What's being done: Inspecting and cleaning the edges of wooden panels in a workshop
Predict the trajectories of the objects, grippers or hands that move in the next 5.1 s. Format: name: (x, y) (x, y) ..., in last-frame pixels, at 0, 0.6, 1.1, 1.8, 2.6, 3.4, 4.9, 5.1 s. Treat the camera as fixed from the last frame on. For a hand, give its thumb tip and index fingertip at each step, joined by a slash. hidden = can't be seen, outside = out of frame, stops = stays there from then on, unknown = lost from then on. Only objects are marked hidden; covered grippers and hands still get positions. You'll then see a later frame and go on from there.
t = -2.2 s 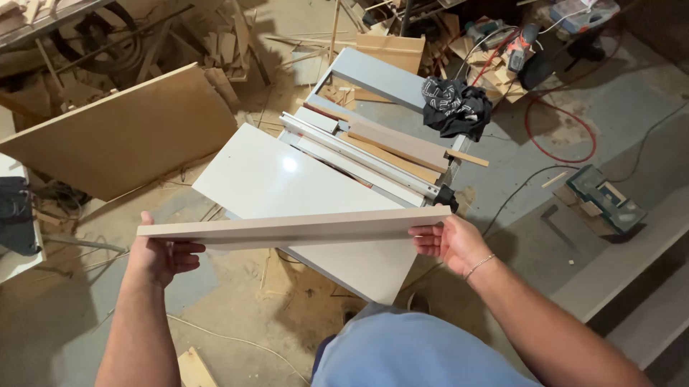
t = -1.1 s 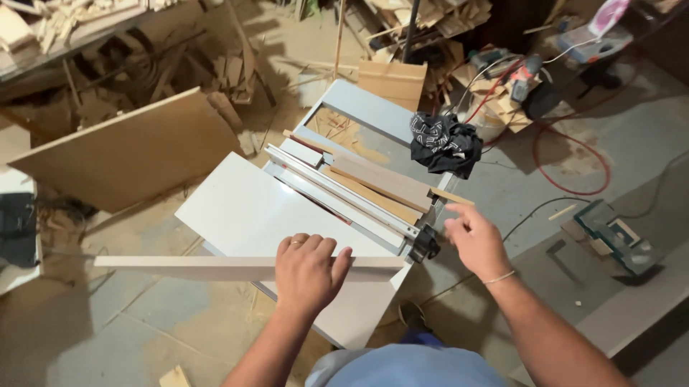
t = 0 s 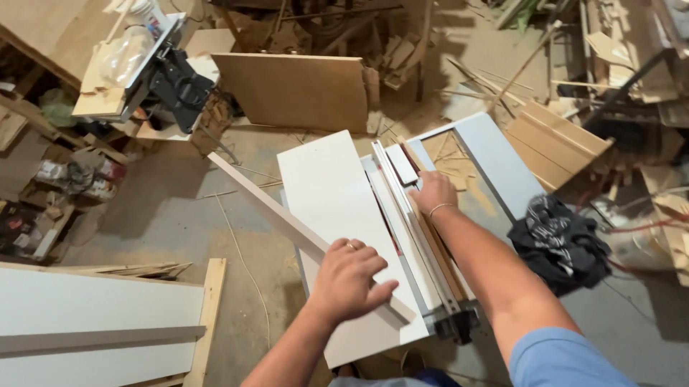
beige laminated panel: (312, 253) (312, 242) (312, 243) (304, 253) (304, 278) (301, 277) (277, 248) (275, 248)
sanding block with dark sandpaper: (402, 164) (397, 156) (396, 153) (377, 224) (374, 253) (390, 254) (411, 344) (417, 344)
left hand: (396, 281)/(381, 278) (392, 281)/(372, 270) (394, 282)/(373, 272) (364, 238)/(359, 226) (367, 263)/(360, 245) (380, 273)/(371, 241) (380, 292)/(364, 289) (381, 291)/(363, 287)
right hand: (409, 191)/(420, 177) (412, 180)/(406, 166) (408, 172)/(403, 163) (397, 251)/(389, 221) (379, 259)/(379, 243) (387, 267)/(390, 234) (400, 348)/(428, 323) (406, 350)/(434, 328)

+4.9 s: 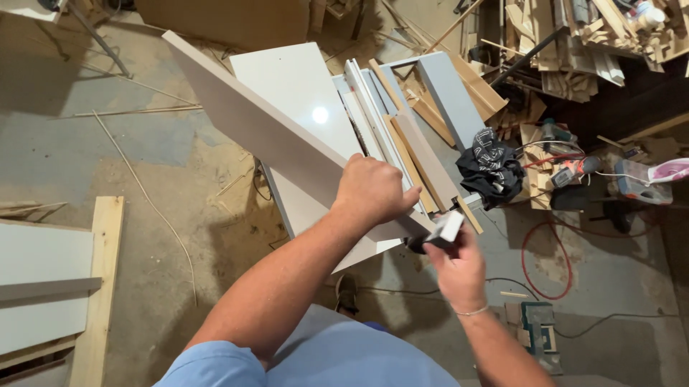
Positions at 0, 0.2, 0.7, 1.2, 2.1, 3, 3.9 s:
beige laminated panel: (296, 151) (297, 150) (301, 152) (310, 152) (304, 148) (305, 145) (317, 143)
left hand: (421, 188)/(389, 192) (423, 187)/(390, 190) (420, 184)/(388, 189) (420, 185)/(388, 186) (411, 232)/(401, 204) (405, 225)/(400, 205) (429, 210)/(404, 207)
right hand: (420, 242)/(445, 218) (424, 243)/(446, 223) (427, 240)/(450, 210) (420, 244)/(446, 216) (434, 243)/(453, 205) (429, 244)/(447, 207) (433, 259)/(449, 230)

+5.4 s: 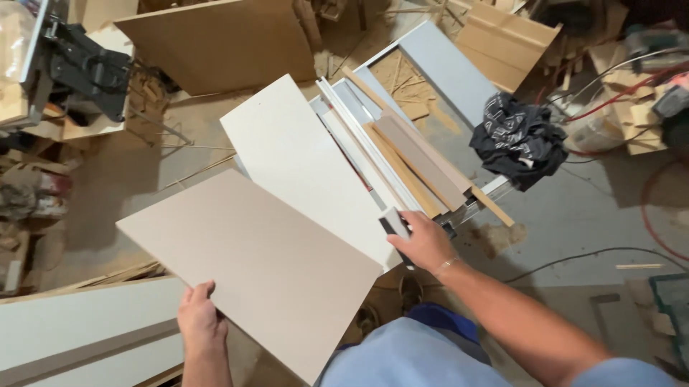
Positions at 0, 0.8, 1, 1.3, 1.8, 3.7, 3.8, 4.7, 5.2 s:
beige laminated panel: (258, 269) (269, 251) (275, 253) (270, 259) (182, 276) hidden hidden (165, 278) (177, 275)
black cloth with white print: (518, 140) (508, 139) (515, 145) (446, 181) (192, 329) (355, 308) (351, 306) (445, 256) (514, 137)
left hand: (212, 284)/(210, 282) (223, 258)/(215, 266) (226, 265)/(226, 262) (222, 269)/(217, 280) (166, 337)/(160, 321) unknown
right hand: (389, 237)/(397, 216) (495, 149)/(524, 122) (522, 138)/(531, 137) (456, 185)/(462, 179) (204, 314)/(190, 292) (373, 306)/(373, 291) (370, 304)/(369, 291) (474, 247)/(467, 228) (504, 144)/(519, 135)

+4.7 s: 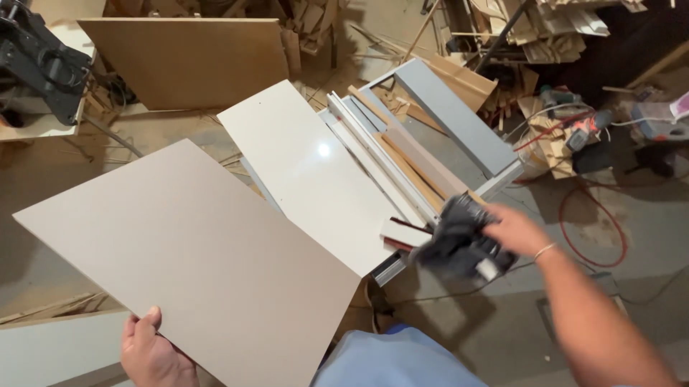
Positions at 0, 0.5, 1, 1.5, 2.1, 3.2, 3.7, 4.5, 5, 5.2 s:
beige laminated panel: (199, 269) (183, 280) (179, 296) (254, 232) (296, 222) (313, 216) (330, 212) (318, 208) stops
sanding block with dark sandpaper: (407, 236) (407, 236) (393, 226) (420, 233) (450, 378) (460, 369) (438, 299) (376, 296) (414, 262) (387, 282)
black cloth with white print: (463, 241) (491, 151) (493, 151) (493, 151) (493, 151) (493, 151) (493, 151) hidden hidden hidden
left hand: (153, 313)/(152, 324) (144, 351)/(143, 352) (154, 370)/(142, 370) (209, 269)/(207, 267) (257, 246)/(250, 240) (274, 240)/(268, 239) (352, 260)/(348, 214) (346, 260)/(354, 210) stops
right hand: (488, 230)/(478, 216) (485, 156)/(492, 151) (381, 242)/(372, 203) (416, 245)/(421, 222) outside/(460, 374) (452, 368)/(461, 362) (430, 297)/(440, 293) (368, 296)/(388, 288) (405, 262)/(423, 260) (381, 278)/(399, 279)

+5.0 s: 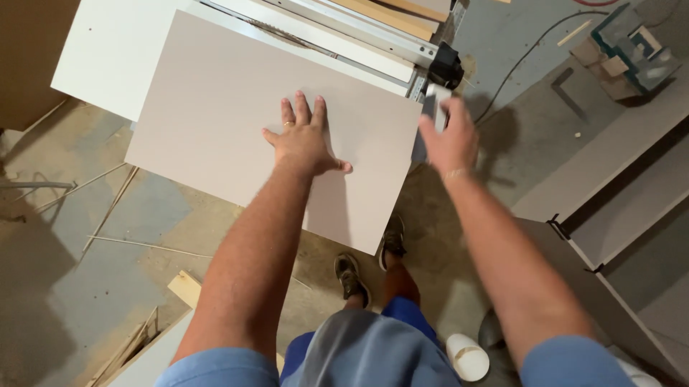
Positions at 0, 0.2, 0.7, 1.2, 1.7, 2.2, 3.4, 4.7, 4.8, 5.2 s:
beige laminated panel: (274, 124) (277, 128) (273, 128) (276, 129) (277, 123) (277, 128) (279, 133) (277, 143) (273, 138) (243, 116)
sanding block with dark sandpaper: (430, 120) (410, 164) (426, 127) (391, 213) (383, 237) (412, 163) (425, 127) (452, 221) (451, 227) (442, 264)
left hand: (349, 170)/(320, 101) (347, 169)/(318, 99) (349, 171)/(320, 102) (349, 172)/(320, 102) (348, 170)/(319, 101) (347, 170)/(319, 101) (348, 173)/(319, 103) (264, 202)/(281, 179) (264, 201)/(279, 179) (237, 165)/(254, 163)
right hand: (418, 127)/(438, 112) (400, 164)/(421, 152) (415, 130)/(437, 117) (381, 209)/(402, 195) (376, 233)/(395, 219) (402, 164)/(422, 155) (417, 127)/(437, 117) (450, 214)/(464, 204) (451, 222)/(465, 214) (445, 255)/(462, 253)

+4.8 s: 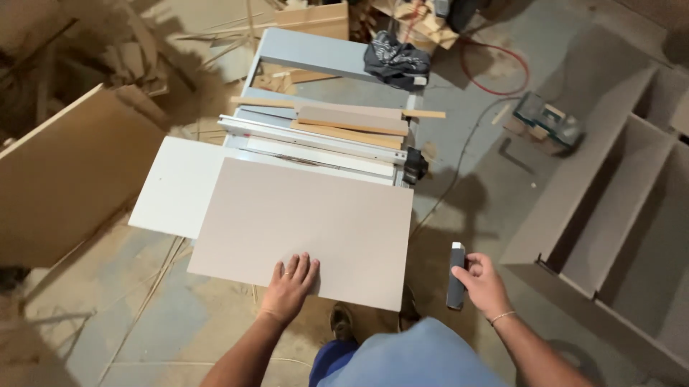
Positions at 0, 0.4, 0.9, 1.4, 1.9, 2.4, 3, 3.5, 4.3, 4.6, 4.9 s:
beige laminated panel: (305, 231) (296, 218) (297, 160) (303, 157) (305, 192) (282, 215) (278, 211) (293, 218) (318, 222) (322, 216) (324, 214)
sanding block with dark sandpaper: (456, 275) (459, 308) (474, 299) (492, 280) (463, 266) (457, 265) (443, 261) (439, 248) (426, 205) (420, 209) (420, 209)
left hand: (303, 283)/(314, 262) (294, 253)/(305, 249) (334, 173)/(297, 162) (347, 141)/(307, 131) (331, 205)/(283, 193) (325, 241)/(268, 227) (322, 232)/(271, 221) (320, 227)/(277, 216) (365, 208)/(337, 207) (364, 204)/(338, 207) (364, 201)/(338, 206)
right hand: (455, 271)/(464, 263) (458, 299)/(471, 296) (475, 289)/(488, 287) (497, 268)/(493, 262) (473, 255)/(463, 247) (466, 254)/(451, 252) (450, 251)/(443, 235) (439, 237)/(430, 225) (421, 197)/(408, 195) (413, 208)/(398, 193) (414, 208)/(399, 193)

